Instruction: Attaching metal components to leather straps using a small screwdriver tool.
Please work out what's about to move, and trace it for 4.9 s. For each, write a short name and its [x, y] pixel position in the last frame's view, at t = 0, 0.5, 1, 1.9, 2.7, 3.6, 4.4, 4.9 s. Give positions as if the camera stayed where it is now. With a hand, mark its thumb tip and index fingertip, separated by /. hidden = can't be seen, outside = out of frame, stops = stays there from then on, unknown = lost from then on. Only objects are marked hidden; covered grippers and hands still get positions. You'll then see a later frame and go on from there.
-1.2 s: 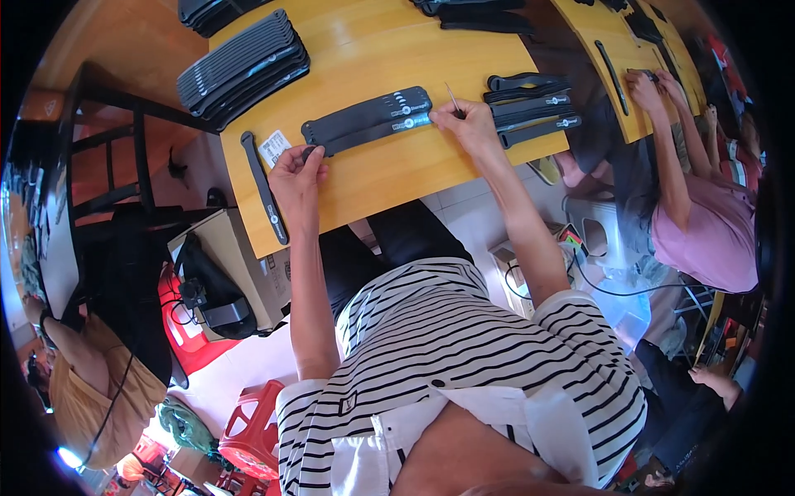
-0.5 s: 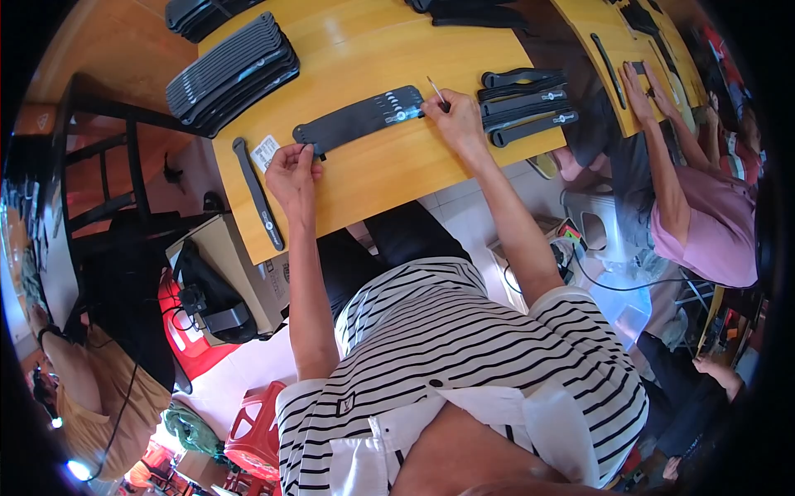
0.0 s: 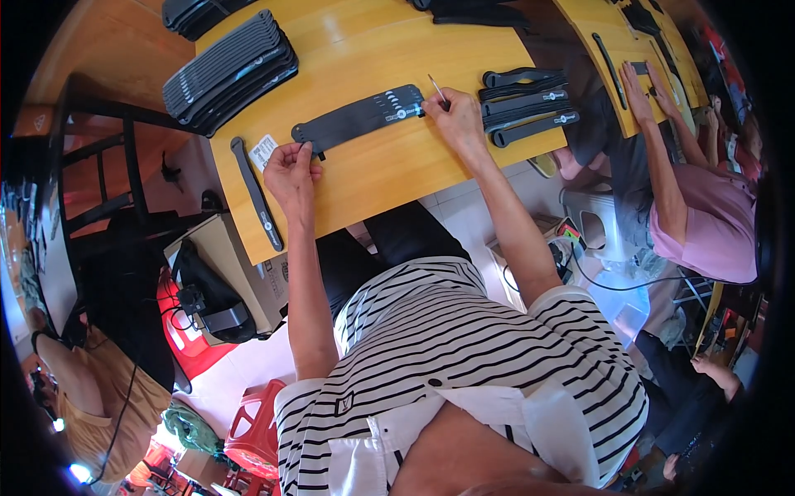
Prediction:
small yellow-handled screwdriver: [441, 97] [440, 96] [440, 96] [434, 95] [388, 58] [404, 77] [418, 207] [389, 216]
black strap with white logo: [365, 129] [363, 129] [364, 130] [363, 129] [326, 144] [352, 142] stops
black strap with white logo: [256, 195] [256, 195] [256, 195] [256, 195] [256, 195] [255, 202] [294, 181] [290, 179]
left hand: [307, 143]/[305, 148] [306, 142]/[305, 148] [307, 143]/[305, 149] [297, 145]/[287, 143] [409, 127]/[368, 86] [278, 223]/[273, 217] [329, 189]/[346, 178] [332, 186]/[347, 176]
right hand: [425, 103]/[434, 109] [424, 104]/[433, 108] [425, 103]/[433, 106] [427, 99]/[434, 97] [398, 73]/[401, 65] [407, 93]/[409, 92] [404, 183]/[391, 193] [395, 221]/[372, 188]

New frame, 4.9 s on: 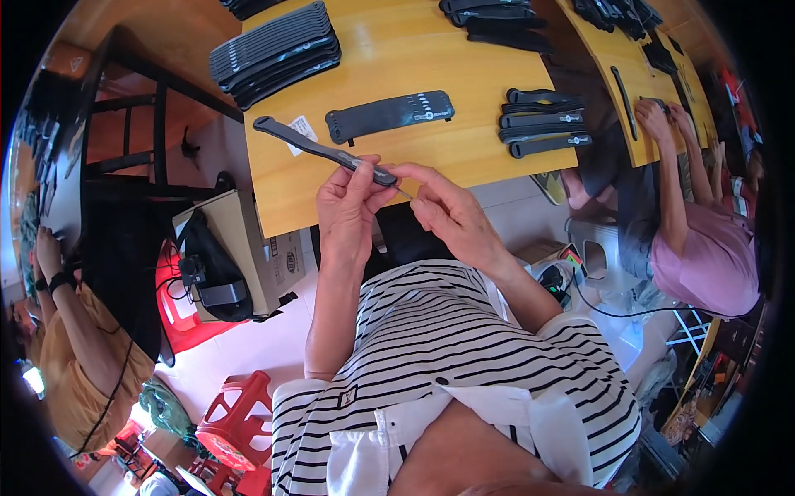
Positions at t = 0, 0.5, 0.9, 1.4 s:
small yellow-handled screwdriver: [411, 198] [408, 189] [401, 178] hidden
black strap with white logo: [323, 151] [295, 165] [297, 196] [315, 195]
right hand: [416, 204]/[400, 170] [414, 200]/[395, 164] [404, 192]/[392, 158] [407, 185]/[393, 149]

